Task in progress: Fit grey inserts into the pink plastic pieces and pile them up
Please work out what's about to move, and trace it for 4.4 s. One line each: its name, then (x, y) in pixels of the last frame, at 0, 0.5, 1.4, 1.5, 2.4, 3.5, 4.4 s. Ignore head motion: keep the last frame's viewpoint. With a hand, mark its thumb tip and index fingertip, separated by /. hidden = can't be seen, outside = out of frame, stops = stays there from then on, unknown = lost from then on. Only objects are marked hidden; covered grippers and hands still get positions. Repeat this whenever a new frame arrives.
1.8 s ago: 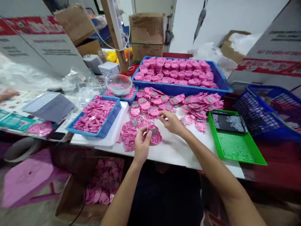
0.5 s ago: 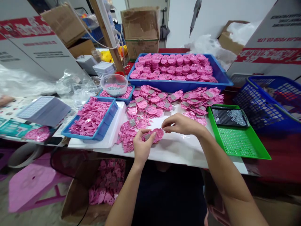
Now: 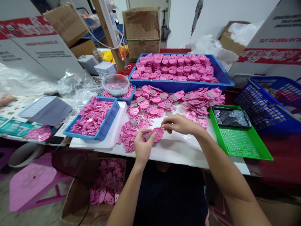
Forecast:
left hand: (155, 131)/(151, 131) (160, 136)/(154, 133) (155, 135)/(150, 127) (155, 134)/(151, 126) (158, 132)/(158, 130) (150, 131)/(148, 124) (150, 129)/(151, 128)
right hand: (162, 127)/(163, 130) (160, 127)/(164, 131) (155, 129)/(156, 131) (154, 127)/(157, 130) (135, 126)/(134, 128) (165, 127)/(161, 128) (157, 132)/(151, 129)

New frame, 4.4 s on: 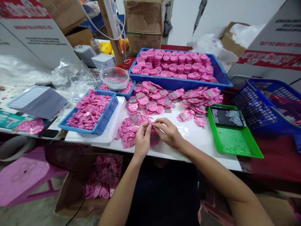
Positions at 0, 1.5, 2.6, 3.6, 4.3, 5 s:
pink plastic shell with grey insert: (154, 134) (158, 130) (157, 126) hidden hidden hidden
pink plastic shell with grey insert: hidden hidden hidden hidden (168, 105) (151, 134)
left hand: (150, 125)/(150, 125) (155, 132)/(156, 127) (155, 128)/(153, 121) (159, 133)/(164, 126) (158, 129)/(160, 125) (147, 125)/(148, 120)
right hand: (157, 128)/(151, 125) (161, 132)/(155, 127) (159, 127)/(155, 124) (176, 100)/(171, 92) (164, 107)/(166, 100) (160, 119)/(159, 121)

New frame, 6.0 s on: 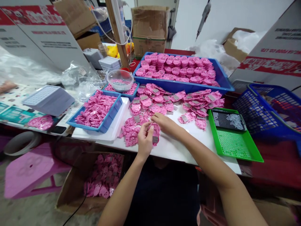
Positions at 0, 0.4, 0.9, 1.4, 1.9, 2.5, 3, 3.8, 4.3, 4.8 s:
pink plastic shell with grey insert: (155, 134) (156, 134) (157, 135) (159, 136) (159, 137) (160, 138) (161, 135) (158, 134) stops
left hand: (153, 125)/(152, 123) (155, 127)/(155, 125) (156, 126)/(155, 125) (160, 130)/(160, 130) (160, 127)/(160, 130) (161, 131)/(159, 125) (162, 128)/(163, 128) (156, 126)/(155, 123) (155, 125)/(155, 122) (152, 125)/(155, 123)
right hand: (155, 122)/(152, 123) (155, 123)/(153, 124) (159, 122)/(157, 122) (158, 125)/(159, 129) (156, 121)/(155, 124) (138, 136)/(142, 133) (154, 115)/(151, 113) (170, 118)/(166, 119) (162, 126)/(159, 124) (161, 128)/(158, 127)

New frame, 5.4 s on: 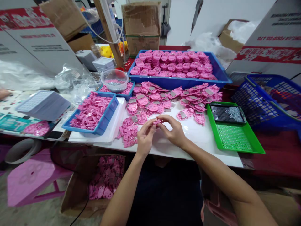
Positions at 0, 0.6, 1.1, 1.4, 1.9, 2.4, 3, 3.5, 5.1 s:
pink plastic shell with grey insert: (157, 124) (158, 126) (159, 126) (157, 126) (156, 130) (152, 133) (166, 115) (205, 87) hidden
left hand: (155, 125)/(157, 120) (155, 128)/(157, 122) (156, 127)/(156, 123) (153, 126)/(153, 121) (157, 127)/(153, 121) (156, 130)/(147, 121) (154, 126)/(154, 121) (158, 129)/(159, 125) (149, 126)/(150, 120)
right hand: (159, 124)/(157, 119) (159, 125)/(156, 123) (159, 126)/(156, 124) (162, 124)/(157, 123) (160, 125)/(157, 125) (159, 127)/(156, 128) (173, 108)/(172, 110) (210, 79)/(212, 75) (154, 120)/(152, 121)

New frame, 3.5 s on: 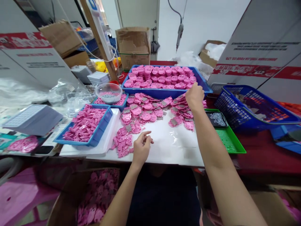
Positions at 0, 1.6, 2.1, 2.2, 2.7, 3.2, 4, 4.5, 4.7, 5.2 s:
pink plastic shell with grey insert: hidden (146, 139) (150, 150) (153, 150) (150, 151) (151, 140) (149, 141) (147, 140) (145, 141) (137, 138)
left hand: (150, 136)/(151, 132) (142, 134)/(142, 128) (149, 141)/(143, 139) unknown
right hand: (192, 90)/(193, 87) (146, 128)/(144, 129) (151, 141)/(152, 143) (149, 140)/(151, 143) (154, 136)/(154, 139) (154, 133)/(156, 137) (148, 130)/(154, 134) (148, 124)/(154, 130) (149, 121)/(154, 127) (149, 127)/(153, 129)

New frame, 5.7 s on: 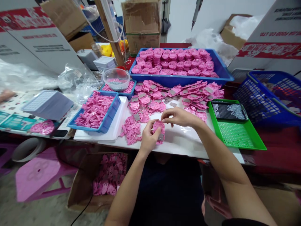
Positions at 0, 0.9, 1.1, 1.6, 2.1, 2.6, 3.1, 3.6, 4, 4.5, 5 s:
pink plastic shell with grey insert: (159, 132) (161, 132) (162, 133) (161, 133) (161, 134) (161, 132) (160, 130) (160, 132) (160, 132) (161, 131) (162, 126)
left hand: (162, 127)/(159, 121) (162, 129)/(163, 128) stops
right hand: (161, 122)/(162, 122) (159, 121)/(162, 125) (160, 122)/(163, 125) (160, 124)/(164, 126) (146, 119)/(145, 122) (142, 123)/(141, 126) (156, 112)/(156, 111) (164, 126)/(160, 124) (164, 128)/(158, 126) (163, 126)/(160, 122) (165, 127)/(161, 122)

